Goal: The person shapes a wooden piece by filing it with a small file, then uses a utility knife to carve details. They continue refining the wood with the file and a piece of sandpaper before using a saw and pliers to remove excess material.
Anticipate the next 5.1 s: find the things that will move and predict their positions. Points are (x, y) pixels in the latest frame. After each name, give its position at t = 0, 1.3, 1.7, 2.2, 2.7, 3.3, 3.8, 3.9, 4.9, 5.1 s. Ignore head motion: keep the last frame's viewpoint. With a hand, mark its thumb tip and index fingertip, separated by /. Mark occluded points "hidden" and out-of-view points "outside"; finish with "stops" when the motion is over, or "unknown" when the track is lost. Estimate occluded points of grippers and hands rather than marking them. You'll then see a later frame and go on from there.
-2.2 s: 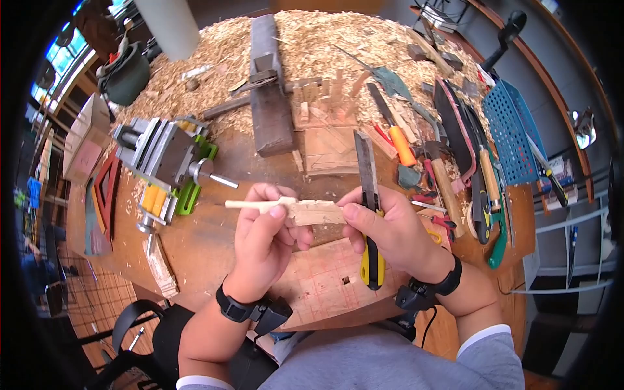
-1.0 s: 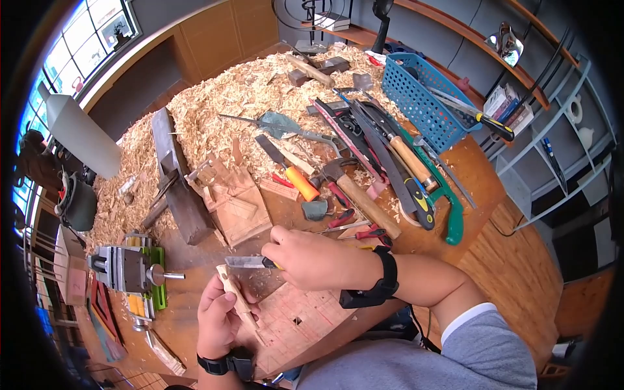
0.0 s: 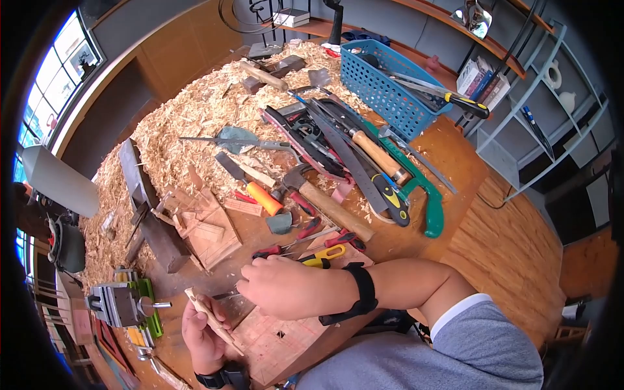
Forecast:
carved wooden piece: (211, 318) (197, 318) (201, 318) (217, 303) (225, 311) (232, 323) (239, 315) (238, 318) (231, 309) (231, 308)
yellow utility knife: (263, 283) (305, 264) (312, 265) hidden hidden hidden hidden hidden hidden hidden
left hand: (198, 310)/(205, 300) (182, 305)/(186, 295) (185, 304)/(189, 294) (219, 301)/(217, 293) (228, 312)/(230, 297) (226, 318)/(233, 302) (254, 327)/(247, 320) (252, 330)/(246, 323) (242, 318)/(246, 306) (240, 318)/(246, 307)
right hand: (264, 302)/(258, 291) (261, 306)/(255, 296) (260, 316)/(251, 303) (255, 321)/(252, 299) (228, 305)/(220, 296) (227, 306)/(223, 302) (236, 320)/(235, 310) (236, 325)/(234, 313) (225, 308)/(228, 298) (227, 309)/(227, 300)

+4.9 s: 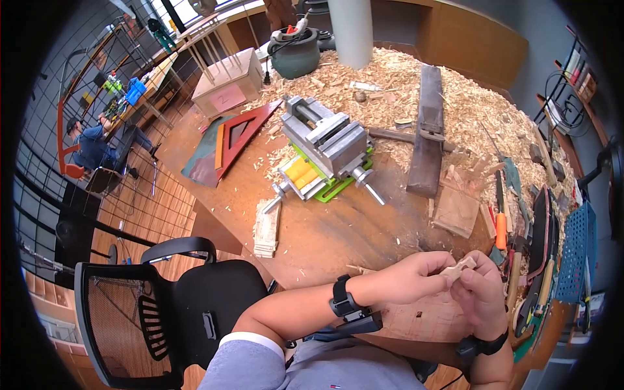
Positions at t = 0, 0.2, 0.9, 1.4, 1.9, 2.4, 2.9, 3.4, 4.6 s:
carved wooden piece: (455, 272) (455, 271) (451, 271) (451, 269) (452, 267) (446, 250) (448, 252) (450, 247) (432, 237)
left hand: (451, 284)/(456, 280) (450, 283)/(455, 280) (447, 285)/(452, 279) (442, 279)/(449, 274) (447, 272)/(450, 272) (440, 249)/(442, 249) (442, 251)/(440, 252) (437, 241)/(436, 244) (435, 228)/(437, 229)
right hand: (467, 270)/(467, 265) (464, 272)/(464, 265) (461, 271)/(459, 265) (462, 272)/(456, 265) (461, 274)/(455, 265) (445, 287)/(444, 282) (429, 322)/(429, 313) (432, 330)/(435, 321) (530, 323)/(535, 323)

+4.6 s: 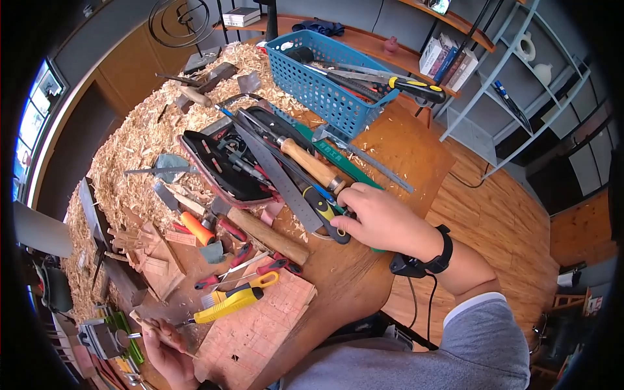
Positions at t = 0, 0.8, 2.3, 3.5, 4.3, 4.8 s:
carved wooden piece: (156, 331) (159, 326) (163, 295) (175, 289) (166, 312) (161, 321)
grey-handled narrow saw: (363, 77) (363, 77) (363, 77) (380, 77) outside (158, 308)
left hand: (148, 328)/(152, 323) (154, 326)/(160, 319) (165, 302)/(171, 292) (173, 289)/(184, 289) (163, 311)/(164, 303) (168, 329)/(166, 318)
right hand: (337, 219)/(347, 205) (356, 161)/(363, 155) (410, 94)/(408, 84) (395, 77)/(399, 84) (432, 39)/(405, 35) (204, 329)/(176, 310)

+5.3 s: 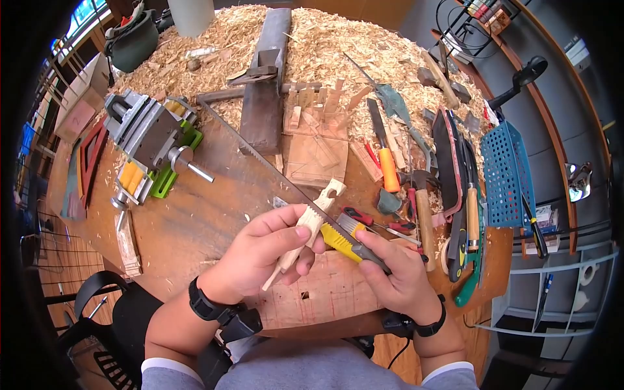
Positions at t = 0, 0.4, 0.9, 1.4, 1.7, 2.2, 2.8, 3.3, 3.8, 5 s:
carved wooden piece: (308, 226) (310, 230) (312, 237) (291, 260) (291, 261) (289, 258) (289, 261) (287, 257) (295, 270) (312, 234)
grey-handled narrow saw: (312, 205) (310, 211) (310, 224) (294, 257) (293, 257) (292, 256) (301, 263) (297, 259) (444, 250) (524, 193)
left hand: (303, 227)/(323, 217) (300, 223)/(325, 218) (313, 260)/(306, 244) (283, 272)/(275, 266) (286, 274)/(278, 268) (285, 272)/(276, 268) (287, 273)/(277, 270) (283, 269)/(275, 267) (295, 286)/(285, 273) (314, 226)/(319, 221)
right hand: (362, 265)/(358, 229) (362, 270)/(359, 232) (358, 283)/(353, 242) (329, 316)/(318, 273) (329, 318)/(318, 278) (325, 313)/(313, 274) (342, 320)/(330, 286) (336, 318)/(324, 283) (451, 291)/(453, 254) (526, 202)/(526, 195)

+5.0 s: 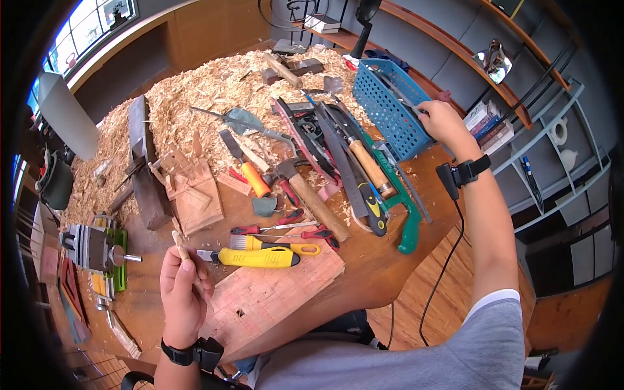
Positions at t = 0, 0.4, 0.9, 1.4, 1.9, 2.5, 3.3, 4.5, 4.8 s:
carved wooden piece: (189, 263) (174, 261) (154, 260) (157, 262) (166, 261) (180, 264) (180, 260) stops
small yellow brush: (273, 246) (273, 246) (273, 246) (258, 245) (232, 245) stops
small file with red and black handle: (310, 235) (310, 235) (306, 233) (302, 232) (298, 230) (193, 258) (194, 250) (287, 244) (287, 244)
small file with red and black handle: (252, 230) (252, 230) (252, 230) (252, 230) (252, 230) (252, 230) (252, 230) (252, 230) (237, 204)
left hand: (185, 257)/(191, 252) (165, 252)/(175, 250) (146, 253)/(156, 248) (148, 254)/(158, 250) (162, 256)/(169, 249) (177, 266)/(184, 248) (185, 267)/(184, 257) (179, 263)/(182, 245) (181, 264)/(183, 244)
right hand: (421, 116)/(419, 110) (346, 180)/(343, 166) (297, 246)/(292, 235) (302, 260)/(288, 244) (305, 238)/(300, 229) (225, 269)/(189, 253) (227, 264)/(194, 249) (263, 222)/(262, 212) (244, 214)/(236, 202)

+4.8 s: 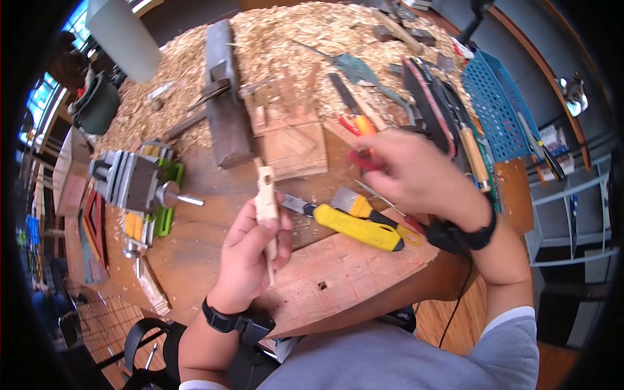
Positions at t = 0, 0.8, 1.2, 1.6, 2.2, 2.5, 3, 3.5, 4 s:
carved wooden piece: (267, 214) (265, 213) (264, 214) (255, 209) (266, 214) (272, 214) (276, 214) (274, 217) (296, 228)
small file with red and black handle: (408, 218) (408, 218) (408, 218) (408, 218) (408, 218) (407, 197) (300, 229) (301, 227) (307, 230)
small file with red and black handle: (366, 161) (294, 213) (291, 220) (344, 173) (412, 194) (408, 199) stops
left hand: (272, 221)/(278, 195) (273, 225)/(280, 198) (275, 227)/(281, 205) (264, 218)/(269, 199) (273, 223)/(275, 201) (278, 225)/(282, 198) (281, 230)/(289, 202) (278, 232)/(288, 202) (296, 245)/(311, 218)
right hand: (373, 176)/(365, 158) (337, 233)/(300, 212) (330, 233)/(295, 209) (361, 198)/(348, 174) (407, 224)/(407, 212) (406, 229)/(396, 208) (332, 250)/(298, 224) (334, 251)/(300, 226) (345, 247)/(310, 232)

